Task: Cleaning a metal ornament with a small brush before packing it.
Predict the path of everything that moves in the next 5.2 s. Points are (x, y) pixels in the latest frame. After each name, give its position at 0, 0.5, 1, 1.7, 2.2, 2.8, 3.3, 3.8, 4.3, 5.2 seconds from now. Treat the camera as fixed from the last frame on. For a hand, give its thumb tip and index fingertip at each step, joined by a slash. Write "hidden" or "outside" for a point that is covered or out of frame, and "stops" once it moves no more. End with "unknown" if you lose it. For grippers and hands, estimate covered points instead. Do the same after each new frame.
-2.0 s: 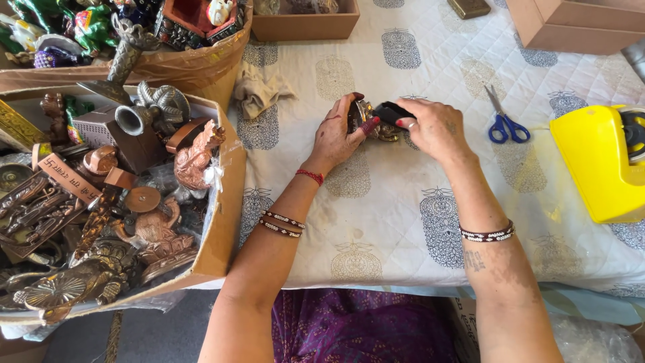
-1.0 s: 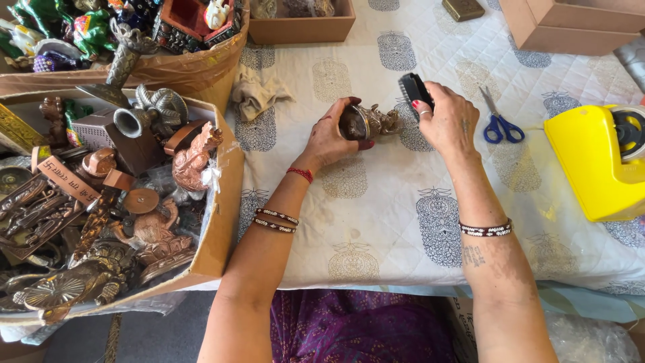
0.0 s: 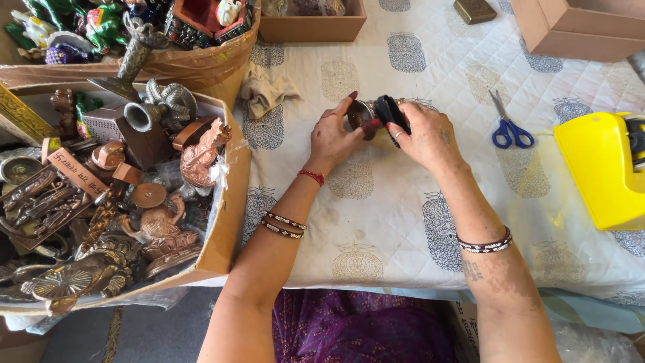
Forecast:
small brass figurine with round base: (370, 114) (369, 114) (371, 112) (366, 99) (360, 101) (354, 98) (355, 79) (396, 97) (360, 95) (386, 121)
small black brush: (392, 118) (389, 117) (394, 104) (386, 114) (392, 112) (389, 119) (394, 109) (385, 105) (373, 126) (401, 108)
left hand: (373, 127)/(353, 93) (376, 141)/(352, 89) (384, 137)/(371, 119) (367, 119)/(369, 108) (342, 106)/(355, 112) (349, 89)/(327, 94) (336, 95)/(318, 68) (370, 107)/(363, 81) (344, 107)/(338, 77) (383, 108)/(380, 93)
right hand: (390, 122)/(398, 109) (389, 126)/(398, 114) (393, 111)/(400, 99) (386, 121)/(393, 106) (392, 119)/(400, 105) (389, 122)/(396, 111) (392, 115)/(401, 103) (379, 113)/(394, 96) (371, 136)/(382, 122) (397, 108)/(407, 105)

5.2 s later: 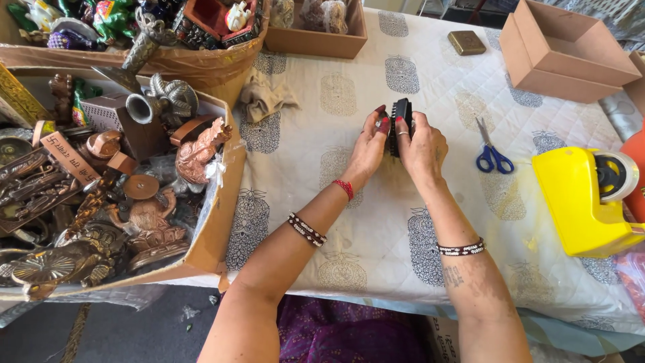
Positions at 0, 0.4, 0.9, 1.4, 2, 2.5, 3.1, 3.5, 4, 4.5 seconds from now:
small brass figurine with round base: (387, 133) (387, 139) (387, 140) (395, 137) (399, 137) (396, 137) (390, 141) (398, 133) (416, 124) (416, 135)
small black brush: (402, 122) (398, 137) (399, 138) (413, 125) (420, 124) (416, 125) (401, 130) (424, 127) (462, 122) (480, 106)
left hand: (386, 120)/(383, 106) (383, 118)/(387, 109) (382, 120)/(386, 109) (385, 120)/(387, 108) (384, 120)/(385, 108) (384, 121)/(387, 109) (385, 121)/(387, 109) (392, 138)/(385, 109) (395, 145)/(390, 98) (382, 139)/(384, 113)
right hand: (399, 122)/(408, 120) (396, 134)/(403, 138) (395, 137)/(405, 138) (407, 126)/(420, 130) (416, 126)/(430, 128) (413, 125)/(423, 129) (395, 129)/(408, 125) (423, 123)/(430, 126) (467, 121)/(444, 118) (504, 108)/(477, 94)

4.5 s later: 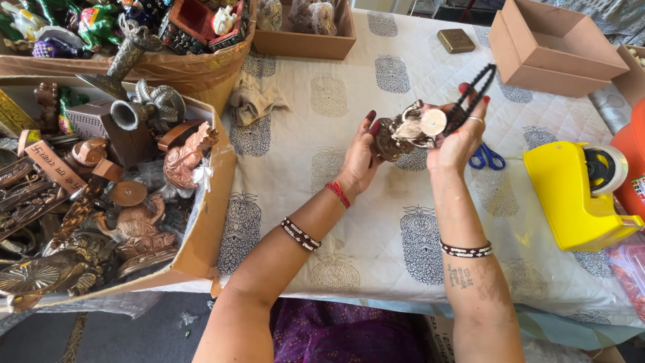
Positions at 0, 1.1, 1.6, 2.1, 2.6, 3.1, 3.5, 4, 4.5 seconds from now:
small brass figurine with round base: (406, 131) (378, 127) (378, 128) (380, 129) (380, 138) stops
small black brush: (468, 101) (391, 120) (393, 120) (393, 127) (397, 143) (394, 135) (393, 123) stops
left hand: (373, 137)/(374, 111) (379, 133)/(373, 106) (378, 136)/(371, 112) (381, 130)/(374, 116) (374, 126)/(370, 117) (378, 128)/(373, 124) stops
right hand: (491, 101)/(465, 89) (392, 117)/(402, 109) (389, 124)/(404, 121) (388, 130)/(405, 130) (393, 139)/(409, 136) (392, 133)/(408, 130) (389, 126)/(404, 121) (390, 130)/(408, 127) (391, 129)/(407, 126)

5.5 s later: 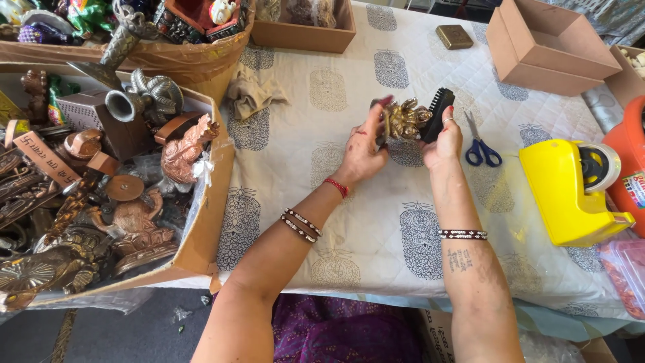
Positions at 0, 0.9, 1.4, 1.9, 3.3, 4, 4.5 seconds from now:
small brass figurine with round base: (403, 121) (382, 131) (380, 130) (395, 137) (391, 134) (380, 131) (379, 132)
small black brush: (437, 114) (398, 143) (392, 133) (419, 127) (410, 125) (393, 131) (390, 132)
left hand: (384, 149)/(387, 97) (376, 126)/(373, 106) (376, 127)/(376, 123) (381, 130)/(378, 128) (376, 127)/(376, 125) (375, 125)/(378, 127) (374, 120)/(379, 127)
right hand: (451, 108)/(435, 104) (397, 128)/(406, 127) (391, 121)/(406, 124) (413, 125)/(430, 131) (403, 123)/(417, 129) (394, 120)/(402, 121) (388, 122)/(395, 122)

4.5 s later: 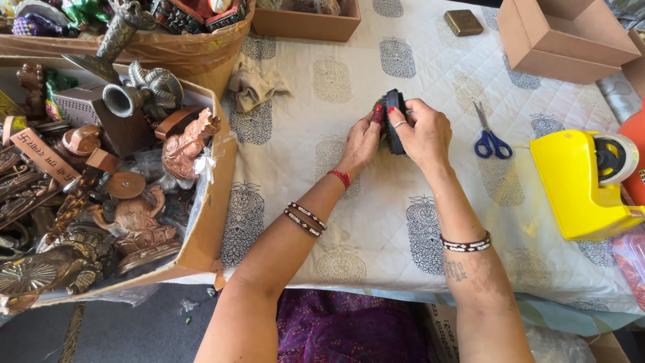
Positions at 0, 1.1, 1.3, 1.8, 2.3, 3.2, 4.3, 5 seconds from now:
small brass figurine with round base: (384, 121) (398, 125) (387, 121) (382, 119) (383, 118) (382, 118) (403, 119) (383, 120)
small black brush: (395, 121) (422, 113) (402, 119) (395, 122) (399, 118) (396, 119) (441, 103) (401, 122)
left hand: (379, 109)/(384, 117) (381, 110)/(383, 120) (380, 113)/(385, 119) (378, 109)/(383, 117) (379, 109)/(382, 119) (380, 110)/(382, 118) (388, 125)/(389, 119) (388, 134)/(383, 131)
right hand: (393, 111)/(401, 111) (416, 113)/(428, 118) (405, 105)/(411, 108) (396, 110)/(400, 107) (397, 107)/(402, 107) (394, 108)/(398, 105) (459, 90)/(443, 94) (396, 121)/(409, 120)

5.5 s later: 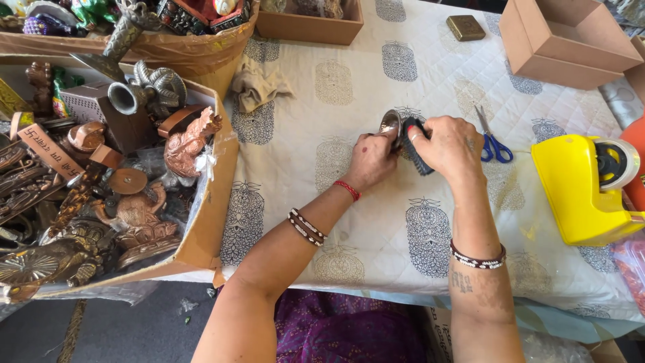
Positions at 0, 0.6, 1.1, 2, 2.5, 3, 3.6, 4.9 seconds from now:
small brass figurine with round base: (392, 133) (394, 132) (395, 134) (392, 129) (394, 126) (395, 124) (407, 142) (371, 124)
small black brush: (417, 145) (411, 137) (414, 134) (409, 127) (415, 112) (414, 118) (431, 138) (390, 129)
left hand: (397, 150)/(396, 138) (398, 151)/(396, 137) (394, 155)/(399, 141) (397, 145)/(397, 130) (390, 144)/(396, 123) (389, 143)/(396, 122) (398, 125)/(398, 140) (381, 117)/(362, 123)
right hand: (411, 127)/(425, 135) (406, 128)/(424, 136) (409, 126)/(426, 133) (406, 116)/(425, 122) (412, 109)/(429, 115) (413, 107)/(426, 112) (423, 130)/(427, 133) (388, 119)/(394, 115)

